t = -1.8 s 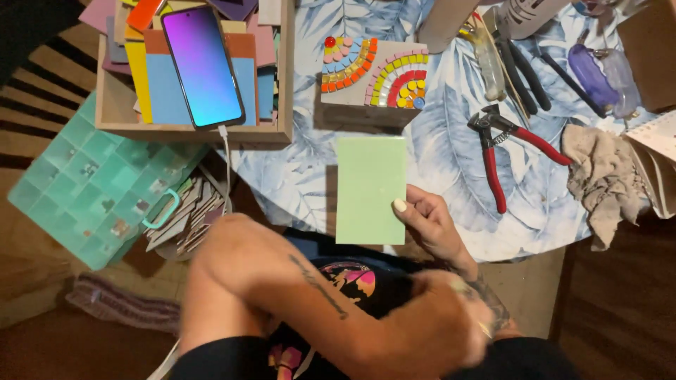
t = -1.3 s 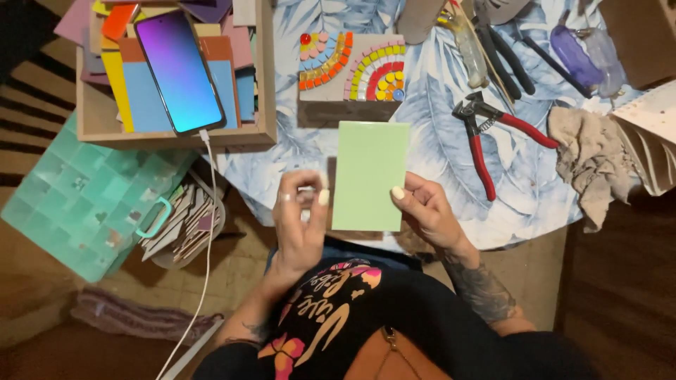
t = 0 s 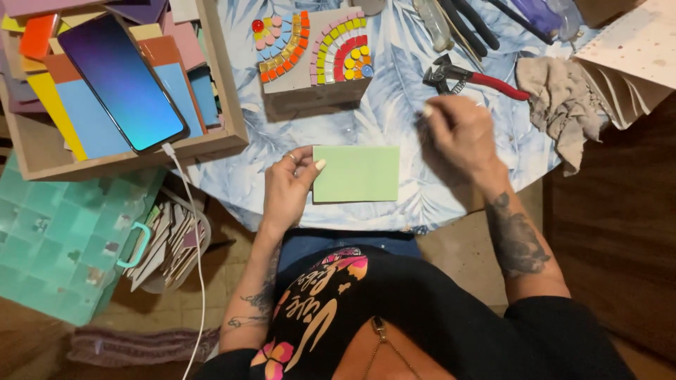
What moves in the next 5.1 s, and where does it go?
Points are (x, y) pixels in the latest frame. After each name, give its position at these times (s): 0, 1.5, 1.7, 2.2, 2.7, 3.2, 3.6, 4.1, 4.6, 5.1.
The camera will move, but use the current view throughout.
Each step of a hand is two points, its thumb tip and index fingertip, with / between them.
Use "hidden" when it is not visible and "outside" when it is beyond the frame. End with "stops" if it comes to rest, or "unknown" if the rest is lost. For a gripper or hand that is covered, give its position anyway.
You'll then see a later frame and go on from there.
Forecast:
light green rectangular tile: (356, 173) (349, 156) stops
clear-handled glass cutter: (433, 21) hidden hidden hidden hidden (420, 173) (416, 174) stops
left hand: (317, 164)/(317, 151) (369, 191)/(348, 132) (370, 191)/(348, 132) (370, 192)/(347, 132) (370, 189)/(348, 132) (341, 207)/(302, 159) (335, 213)/(304, 166) stops
right hand: (429, 110)/(428, 103) (443, 17)/(456, 25) (435, 18)/(448, 2) unknown

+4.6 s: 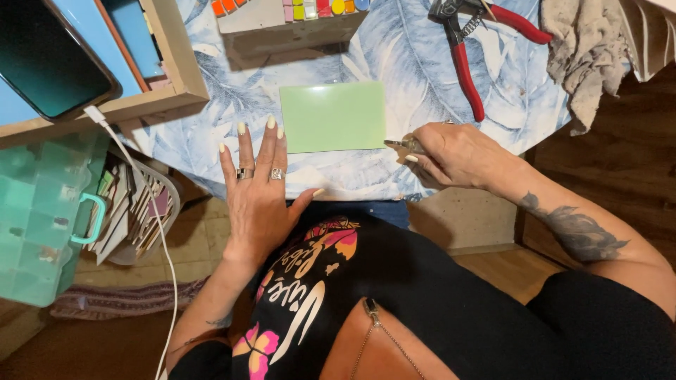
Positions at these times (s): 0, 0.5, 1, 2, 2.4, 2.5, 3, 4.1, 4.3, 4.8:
clear-handled glass cutter: (414, 146) (413, 145) (411, 144) (415, 147) (416, 146) (415, 146) (415, 146) (405, 146) (405, 147) (399, 148)

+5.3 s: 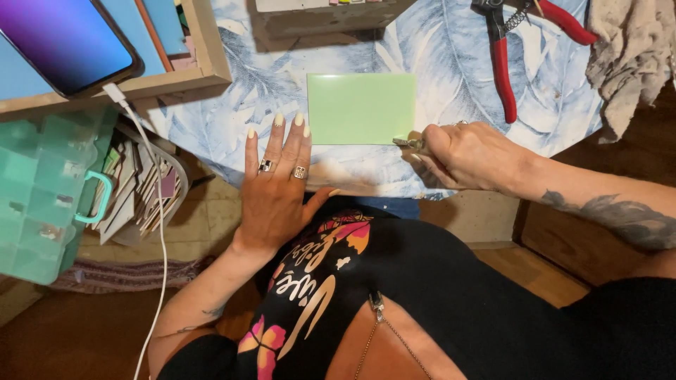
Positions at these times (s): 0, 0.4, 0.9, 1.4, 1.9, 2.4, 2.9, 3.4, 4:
clear-handled glass cutter: (420, 142) (415, 142) (406, 144) (396, 144) (385, 144) (374, 143) (361, 143) (349, 143) (334, 143)
right hand: (422, 159)/(440, 150) (417, 157)/(434, 150) (405, 160)/(424, 150) (400, 158)/(414, 147) (392, 156)/(402, 146) (379, 157)/(391, 145) (365, 156)/(379, 147) (354, 157)/(367, 146) (337, 164)/(350, 145)

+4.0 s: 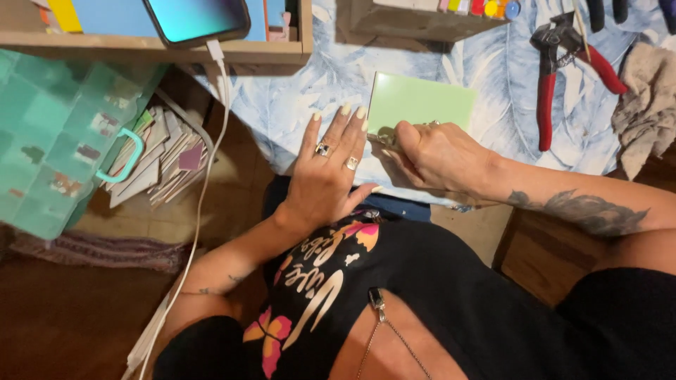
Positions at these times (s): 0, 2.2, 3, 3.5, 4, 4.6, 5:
light green rectangular tile: (420, 111) (488, 112) (442, 97) (445, 98) (446, 99) (449, 105) (448, 106)
clear-handled glass cutter: (391, 138) (552, 127) stops
black-handled running pliers: hidden outside (526, 161) (512, 165) stops
left hand: (382, 181)/(367, 125) (521, 142)/(505, 49) (397, 112)/(432, 32) (398, 111)/(437, 32) (402, 111)/(443, 33) (410, 118)/(446, 43) (409, 118)/(445, 44)
right hand: (393, 158)/(407, 143) outside (563, 187)/(539, 191) (546, 192)/(522, 189) stops

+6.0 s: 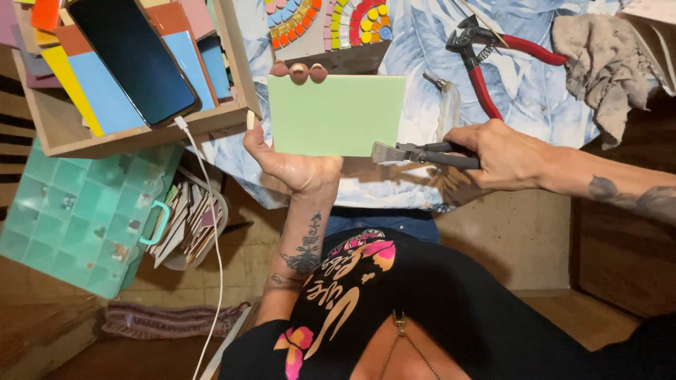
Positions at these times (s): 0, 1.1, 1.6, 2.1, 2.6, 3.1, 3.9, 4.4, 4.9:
light green rectangular tile: (337, 116) (353, 131) (340, 110) (362, 159) (364, 160) (363, 160) (365, 161) (364, 160) (370, 158)
black-handled running pliers: (427, 154) (446, 163) (446, 129) (488, 120) (461, 128) (455, 129) (455, 130) (454, 131) (464, 140)
left hand: (254, 102)/(276, 68) (345, 159)/(346, 146) (331, 123)/(301, 94) (381, 153)/(375, 135) (389, 157)/(383, 132) (388, 159)/(371, 146) (389, 160)/(362, 141) (387, 161)/(369, 147) (365, 143)/(338, 72)
right hand: (449, 161)/(463, 163) (470, 176)/(467, 161) (473, 161)/(483, 142) (522, 147)/(497, 141) (493, 152)/(478, 147) (488, 152)/(470, 144) (487, 154)/(468, 150) (484, 154)/(468, 151) (496, 162)/(503, 162)

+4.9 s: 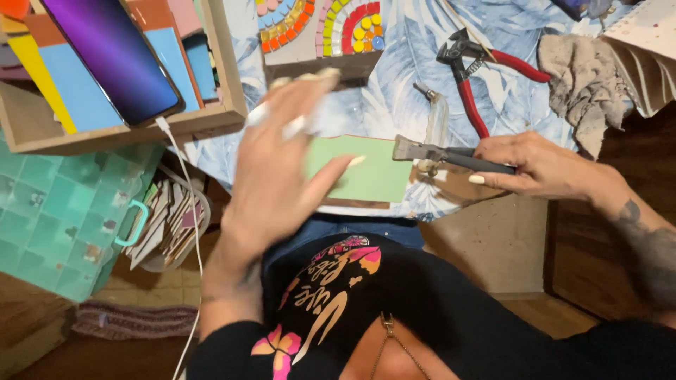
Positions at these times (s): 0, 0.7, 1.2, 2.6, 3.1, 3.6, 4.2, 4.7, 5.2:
light green rectangular tile: (356, 169) (339, 142) (331, 146) (334, 142) (334, 141) (335, 153) (339, 159) (227, 111) hidden
black-handled running pliers: (449, 156) (434, 156) (423, 154) (421, 151) (424, 149) (437, 162) (445, 138) (493, 97) (500, 78)
left hand: (351, 161)/(325, 89) (235, 192)/(264, 107) (282, 146)/(308, 94) (294, 137)/(315, 96) (294, 134)/(308, 89) (285, 137)/(316, 97) (285, 144)/(316, 100) (123, 81)/(119, 55) outside
right hand: (478, 180)/(485, 180) (454, 183)/(455, 194) (444, 176)/(451, 167) (447, 179)/(447, 174) (450, 178)/(444, 155) (456, 188)/(443, 193) (459, 174)/(454, 168) (480, 133)/(473, 129) (489, 124)/(479, 109)

